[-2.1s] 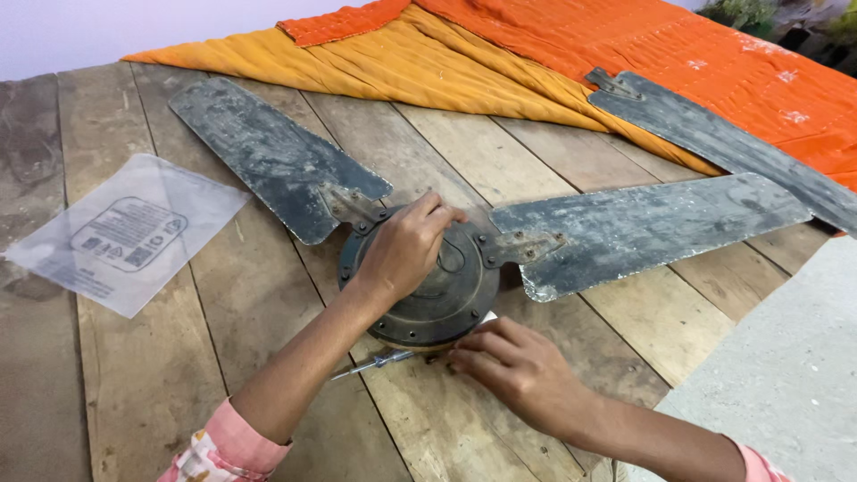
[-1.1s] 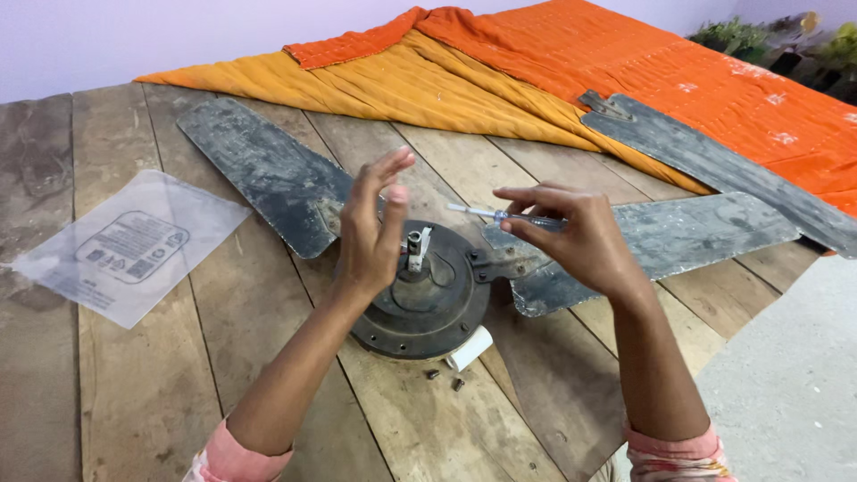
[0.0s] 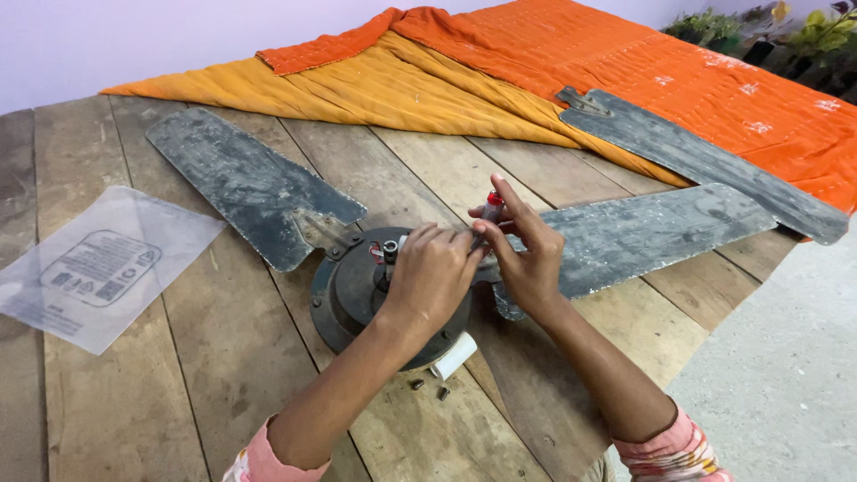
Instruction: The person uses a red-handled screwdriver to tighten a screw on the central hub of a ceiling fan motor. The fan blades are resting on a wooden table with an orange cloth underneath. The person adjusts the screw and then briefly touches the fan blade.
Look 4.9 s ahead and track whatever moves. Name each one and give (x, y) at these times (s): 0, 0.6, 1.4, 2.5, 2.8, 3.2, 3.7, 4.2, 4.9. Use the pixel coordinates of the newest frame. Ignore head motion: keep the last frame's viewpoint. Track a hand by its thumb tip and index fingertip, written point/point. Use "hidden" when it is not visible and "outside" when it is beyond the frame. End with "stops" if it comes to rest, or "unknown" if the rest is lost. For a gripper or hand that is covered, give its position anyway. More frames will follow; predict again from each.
red-capped tester screwdriver: (487, 222) (483, 219) (479, 222) (483, 222) (487, 221) (477, 214) (474, 220) (470, 218) (476, 221)
left hand: (483, 249)/(469, 239) (476, 244)/(477, 229) (479, 244)/(472, 238) (477, 245)/(481, 229) (481, 247)/(481, 231) (474, 241)/(476, 228) (481, 242)/(472, 220) (472, 240)/(476, 230) (476, 243)/(480, 229)
right hand: (478, 222)/(497, 173) (472, 225)/(488, 181) (471, 222)/(480, 182) (487, 213)/(490, 183) (476, 223)/(493, 187) (460, 211)/(478, 184) (479, 205)/(478, 178) (476, 213)/(472, 183) (479, 213)/(481, 191)

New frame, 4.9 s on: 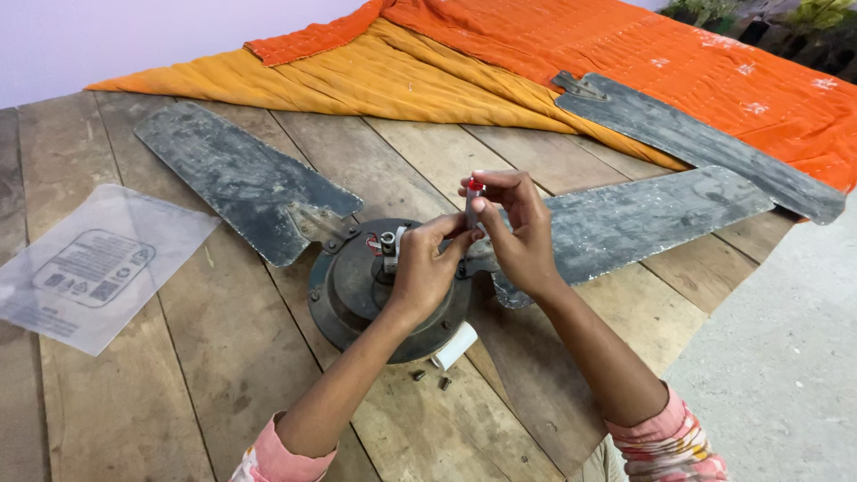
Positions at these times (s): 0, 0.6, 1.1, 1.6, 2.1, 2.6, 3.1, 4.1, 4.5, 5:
left hand: (473, 232)/(477, 218) (480, 236)/(474, 224) (477, 233)/(483, 223) (481, 240)/(470, 236) (478, 234)/(480, 217) (479, 233)/(474, 217) (479, 235)/(478, 219) (479, 236)/(475, 223) stops

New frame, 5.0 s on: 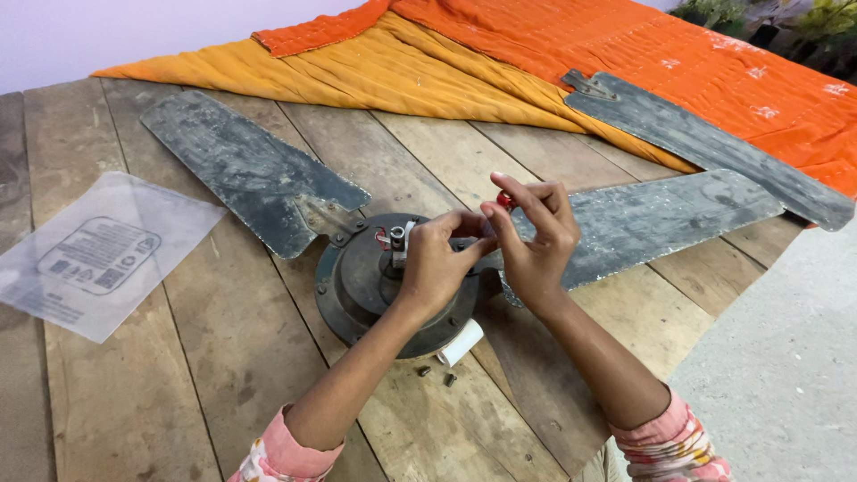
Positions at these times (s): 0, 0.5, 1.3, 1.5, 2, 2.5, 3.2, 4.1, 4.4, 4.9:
left hand: (495, 238)/(486, 227) (491, 233)/(490, 210) (494, 224)/(487, 203) (490, 222)/(487, 204) (495, 227)/(482, 212) (490, 225)/(485, 213) (489, 227)/(493, 207) (493, 234)/(494, 209) (491, 234)/(490, 218) (497, 236)/(482, 230)
right hand: (487, 206)/(500, 176) (496, 195)/(504, 164) (494, 198)/(502, 163) (495, 196)/(505, 159) (492, 194)/(496, 180) (492, 197)/(490, 173) (513, 185)/(515, 177) (501, 193)/(501, 170) (501, 197)/(501, 164) (491, 201)/(496, 177)

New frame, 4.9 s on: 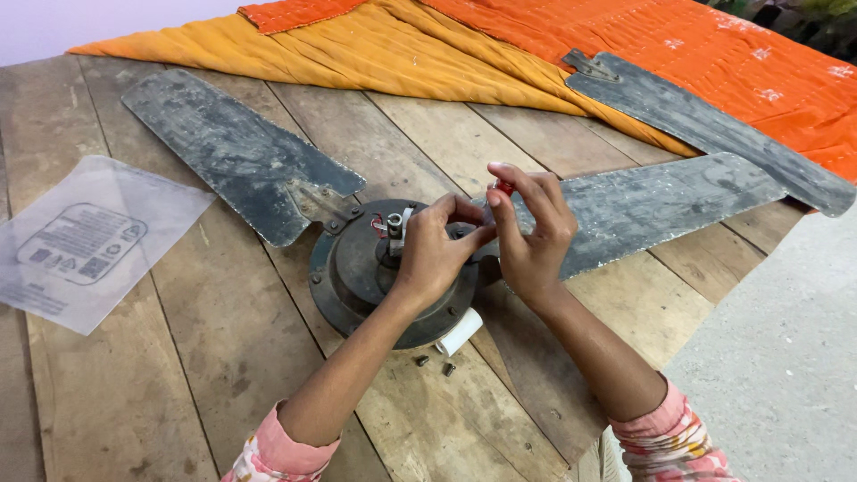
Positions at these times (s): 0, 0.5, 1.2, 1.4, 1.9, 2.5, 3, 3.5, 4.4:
left hand: (497, 226)/(481, 220) (491, 219)/(493, 205) (494, 222)/(489, 209) (497, 225)/(489, 214) (493, 226)/(491, 211) (497, 224)/(490, 200) (495, 223)/(491, 204) (496, 220)/(494, 200) (498, 219)/(499, 198)
right hand: (492, 190)/(498, 165) (502, 188)/(511, 162) (507, 184)/(509, 152) (499, 188)/(510, 156) (495, 187)/(501, 161) (491, 189)/(500, 158) (488, 192)/(503, 168) (500, 188)/(506, 155) (507, 180)/(505, 156)

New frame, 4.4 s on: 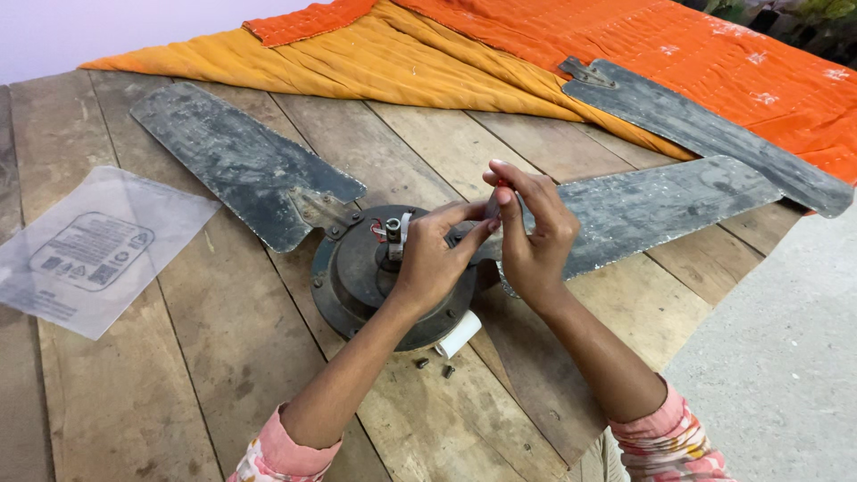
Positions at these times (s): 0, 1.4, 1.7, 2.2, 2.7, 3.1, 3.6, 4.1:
right hand: (501, 185)/(498, 161) (489, 197)/(498, 173) (497, 193)/(506, 155) (489, 199)/(499, 164) (488, 200)/(495, 170) (497, 192)/(497, 171) (486, 197)/(496, 175) (499, 191)/(498, 160)

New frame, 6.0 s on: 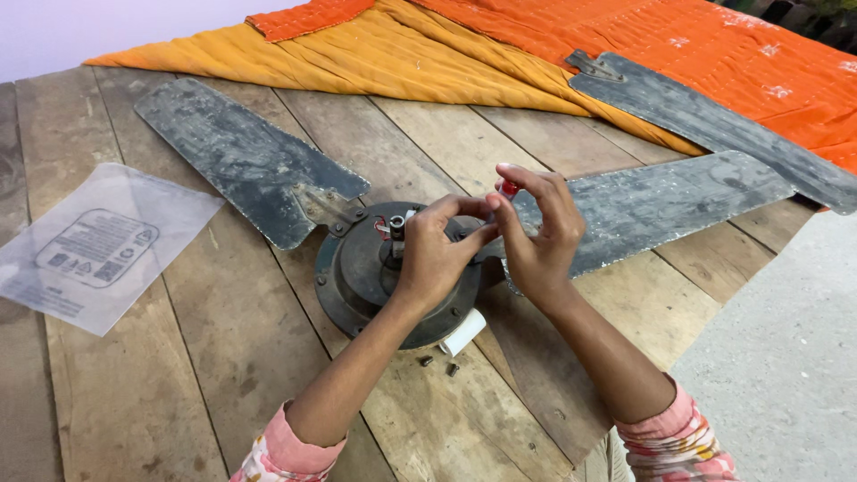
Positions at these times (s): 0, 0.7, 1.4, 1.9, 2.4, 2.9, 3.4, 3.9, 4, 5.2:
right hand: (491, 194)/(504, 168) (497, 195)/(500, 168) (507, 188)/(508, 152) (489, 193)/(502, 167) (494, 192)/(506, 160) (503, 194)/(509, 165) (512, 185)/(519, 168) (493, 196)/(522, 180) (494, 195)/(523, 178) (506, 184)/(510, 158)

